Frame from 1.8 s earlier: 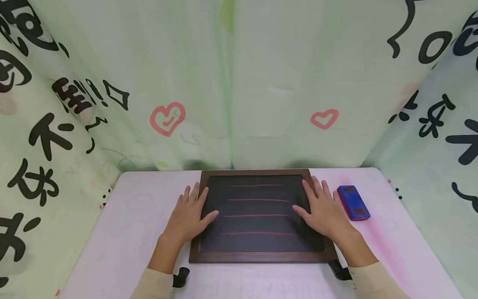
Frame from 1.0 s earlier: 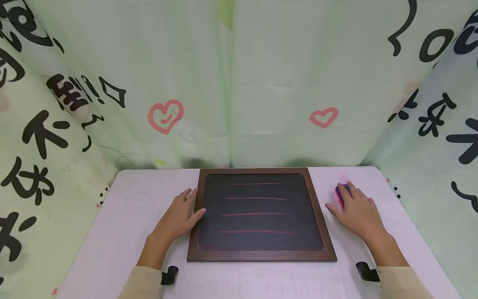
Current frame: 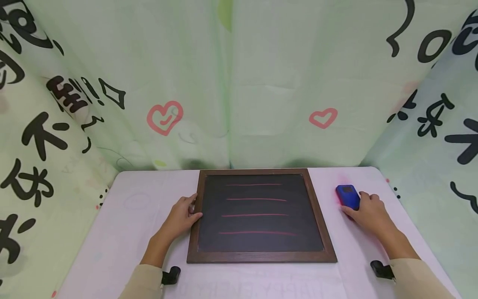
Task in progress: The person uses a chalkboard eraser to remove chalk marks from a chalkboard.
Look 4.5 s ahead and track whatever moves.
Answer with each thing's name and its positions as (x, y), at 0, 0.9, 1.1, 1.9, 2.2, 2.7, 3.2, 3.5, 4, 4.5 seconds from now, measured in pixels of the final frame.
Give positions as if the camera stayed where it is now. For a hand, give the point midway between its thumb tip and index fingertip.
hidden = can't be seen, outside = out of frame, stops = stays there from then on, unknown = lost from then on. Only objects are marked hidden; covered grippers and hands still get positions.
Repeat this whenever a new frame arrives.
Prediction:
blue chalkboard eraser: (351, 200) (352, 200) (352, 197) (331, 183) (318, 180) (306, 181) (295, 181) (291, 180) (282, 180) (267, 180)
right hand: (356, 201) (358, 201) (358, 200) (338, 184) (325, 180) (313, 179) (302, 178) (299, 178) (290, 178) (274, 179)

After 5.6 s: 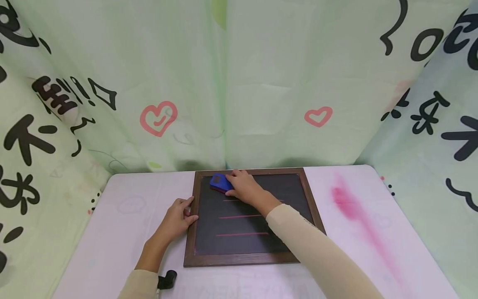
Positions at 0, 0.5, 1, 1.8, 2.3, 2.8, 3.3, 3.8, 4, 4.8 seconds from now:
blue chalkboard eraser: (223, 184) (212, 185) (215, 184) (246, 184) (280, 183) (284, 184) (274, 184) (251, 185) (240, 184) (211, 188)
right hand: (232, 183) (221, 185) (225, 185) (255, 183) (288, 182) (293, 182) (282, 182) (259, 183) (248, 184) (221, 188)

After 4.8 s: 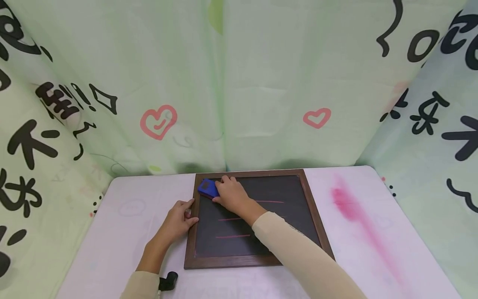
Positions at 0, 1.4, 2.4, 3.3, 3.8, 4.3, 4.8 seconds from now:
blue chalkboard eraser: (211, 190) (256, 186) (285, 189) (269, 190) (247, 190) (223, 194) (212, 200)
right hand: (221, 190) (264, 186) (293, 189) (278, 190) (256, 191) (233, 195) (222, 200)

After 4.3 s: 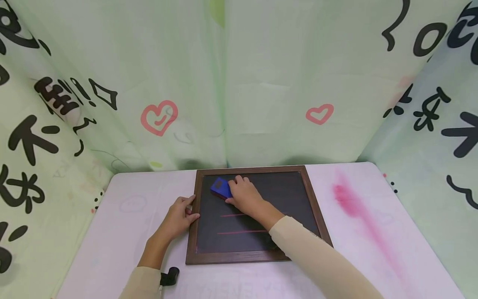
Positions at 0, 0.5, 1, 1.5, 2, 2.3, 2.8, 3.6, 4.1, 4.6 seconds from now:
blue chalkboard eraser: (224, 190) (213, 197) (219, 200) (246, 197) (272, 196) (287, 196) (285, 195) (243, 195) (217, 201) (215, 202)
right hand: (234, 191) (223, 196) (229, 199) (255, 197) (281, 195) (294, 194) (293, 193) (251, 193) (226, 199) (225, 200)

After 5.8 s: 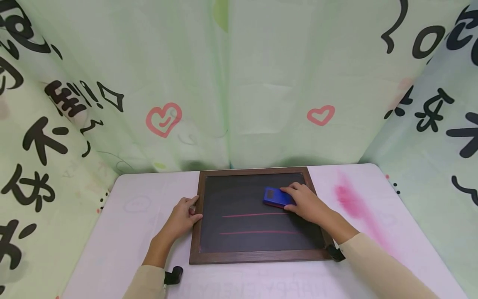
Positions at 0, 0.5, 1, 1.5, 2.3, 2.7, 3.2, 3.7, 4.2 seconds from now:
blue chalkboard eraser: (279, 198) (292, 199) (291, 201) (280, 204) (241, 208) (221, 212) (215, 214) (227, 213) (251, 211)
right hand: (287, 197) (300, 198) (299, 200) (288, 203) (249, 207) (231, 211) (225, 212) (237, 212) (261, 209)

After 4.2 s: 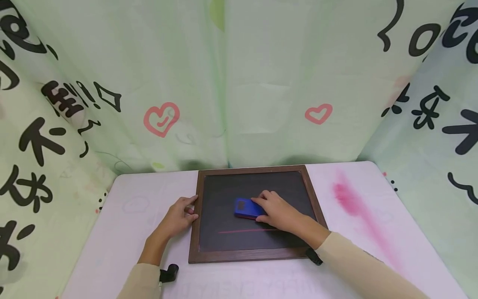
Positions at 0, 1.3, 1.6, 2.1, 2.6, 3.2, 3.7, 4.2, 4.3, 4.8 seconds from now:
blue chalkboard eraser: (250, 209) (286, 206) (271, 204) (236, 206) (215, 211) (223, 212) (245, 211) (272, 210) (278, 210) (294, 214)
right hand: (260, 207) (294, 204) (278, 203) (244, 204) (223, 209) (232, 210) (254, 210) (280, 209) (285, 209) (301, 214)

